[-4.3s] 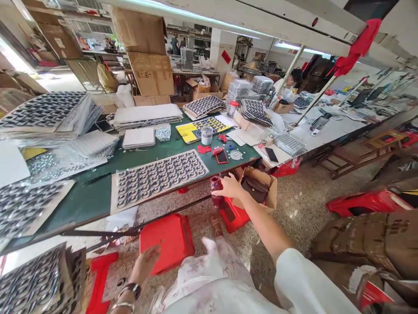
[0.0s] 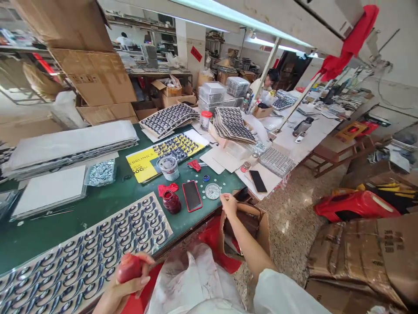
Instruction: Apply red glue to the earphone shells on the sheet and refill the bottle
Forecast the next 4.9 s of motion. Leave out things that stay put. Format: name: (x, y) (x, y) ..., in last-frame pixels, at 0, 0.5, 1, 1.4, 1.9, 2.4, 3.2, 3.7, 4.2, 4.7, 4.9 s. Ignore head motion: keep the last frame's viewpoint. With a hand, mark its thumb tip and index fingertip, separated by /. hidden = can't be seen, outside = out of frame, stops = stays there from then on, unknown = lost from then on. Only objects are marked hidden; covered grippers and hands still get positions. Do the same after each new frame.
large dark red glue bottle: (172, 202) (172, 202) (164, 203) (143, 217) (132, 226) (128, 228) (122, 228) (119, 223) (121, 218) stops
small red squeeze bottle: (129, 270) (116, 284) (114, 285) (123, 282) (118, 298) (116, 307) (111, 313) (109, 309) (109, 306) (112, 300) (111, 301)
left hand: (150, 271)/(152, 262) (140, 274)/(138, 263) (126, 283)/(129, 266) (135, 293)/(131, 259) (130, 313)/(129, 271) outside/(127, 277) outside/(124, 280) outside/(124, 279) outside/(125, 276) outside/(125, 270) outside/(125, 268)
right hand: (218, 192)/(219, 193) (199, 201)/(202, 190) (160, 215)/(155, 197) (144, 223)/(109, 220) (132, 230)/(84, 238) (132, 233)/(76, 245) (122, 238)/(67, 250) (121, 233)/(59, 249) (119, 229)/(66, 239) (120, 225)/(66, 235) (120, 225)/(62, 238)

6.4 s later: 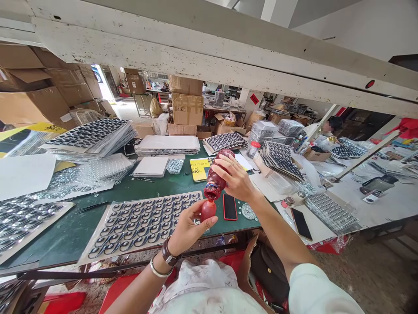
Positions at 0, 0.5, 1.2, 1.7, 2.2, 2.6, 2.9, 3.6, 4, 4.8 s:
large dark red glue bottle: (218, 176) (213, 186) (219, 198) (227, 210) (223, 216) (220, 210) (220, 211) (214, 221) (208, 225) (207, 224)
small red squeeze bottle: (208, 210) (202, 213) (206, 208) (203, 201) (196, 211) (196, 217) (198, 221) (201, 216) (203, 216) (206, 214)
left hand: (216, 219)/(212, 202) (210, 221)/(206, 205) (213, 216)/(208, 203) (210, 207)/(205, 198) (202, 217)/(198, 209) (202, 222)/(199, 209) (202, 226)/(203, 213) (197, 220)/(205, 209) (196, 217)/(204, 212) (200, 213)/(206, 210)
right hand: (221, 177)/(211, 169) (214, 191)/(208, 175) (217, 208)/(216, 191) (223, 218)/(224, 204) (219, 221)/(221, 208) (216, 216)/(219, 204) (216, 216)/(220, 204) (212, 229)/(213, 212) (207, 234)/(207, 215) (206, 233)/(206, 215)

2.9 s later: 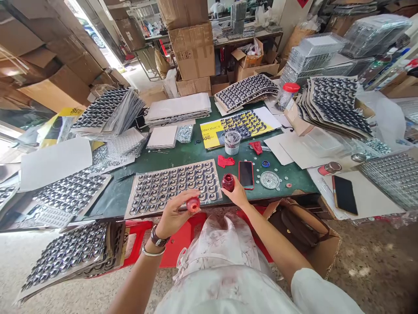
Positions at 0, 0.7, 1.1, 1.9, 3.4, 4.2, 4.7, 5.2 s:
large dark red glue bottle: (229, 183) (220, 196) (213, 201) (211, 200) (213, 200) (211, 202) (209, 207) (217, 189)
small red squeeze bottle: (193, 205) (196, 201) (200, 197) (204, 196) (207, 197) (196, 202) (192, 208) (170, 189)
left hand: (199, 210)/(199, 196) (193, 204)/(201, 192) (192, 200)/(202, 193) (196, 196)/(203, 192) (198, 196)/(207, 194) (192, 207)/(197, 194) (185, 208)/(195, 202) (170, 193)/(176, 184)
right hand: (224, 188)/(229, 175) (218, 203)/(219, 187) (212, 209)/(211, 191) (211, 208)/(210, 190) (214, 209)/(214, 191) (214, 210)/(211, 196) (216, 214)/(210, 204) (214, 200)/(213, 183)

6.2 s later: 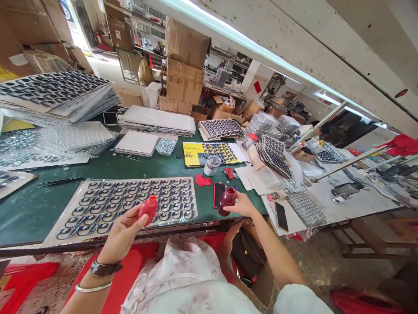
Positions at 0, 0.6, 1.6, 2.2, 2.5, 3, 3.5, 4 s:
large dark red glue bottle: (228, 200) (210, 192) (231, 175) (245, 168) (250, 166) (252, 167) (256, 166) (256, 165)
small red squeeze bottle: (148, 210) (143, 219) (209, 204) (232, 201) (234, 202) (236, 207) stops
left hand: (149, 214)/(150, 202) (144, 223)/(144, 212) (212, 215)/(212, 197) (236, 215)/(235, 192) (239, 217)/(237, 194) (240, 220)/(243, 198) (241, 220)/(244, 199) (242, 221)/(245, 201)
right hand: (226, 202)/(228, 192) (203, 197)/(213, 189) (225, 185)/(229, 165) (245, 170)/(251, 150) (250, 166)/(256, 147) (254, 164)/(260, 146) (256, 163)/(263, 146) (257, 164)/(264, 148)

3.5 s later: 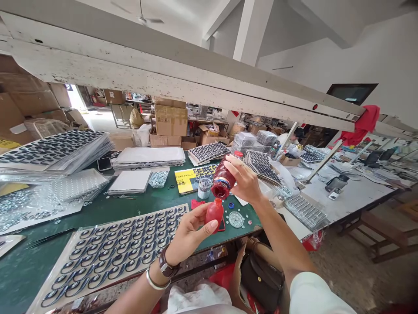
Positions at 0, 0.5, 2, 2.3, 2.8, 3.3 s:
large dark red glue bottle: (225, 179) (225, 178) (218, 184) (218, 183) (218, 184) (213, 189)
small red squeeze bottle: (214, 214) (215, 216) (195, 209) (202, 219) (204, 221) (189, 204)
left hand: (217, 224)/(220, 207) (218, 225)/(221, 208) (211, 212)/(204, 206) (210, 223)/(209, 210) (211, 226)/(211, 207) (208, 207)/(197, 199)
right hand: (227, 177)/(223, 164) (228, 178)/(224, 164) (219, 184)/(215, 171) (220, 182)/(215, 170) (221, 182)/(214, 171) (216, 187)/(210, 174)

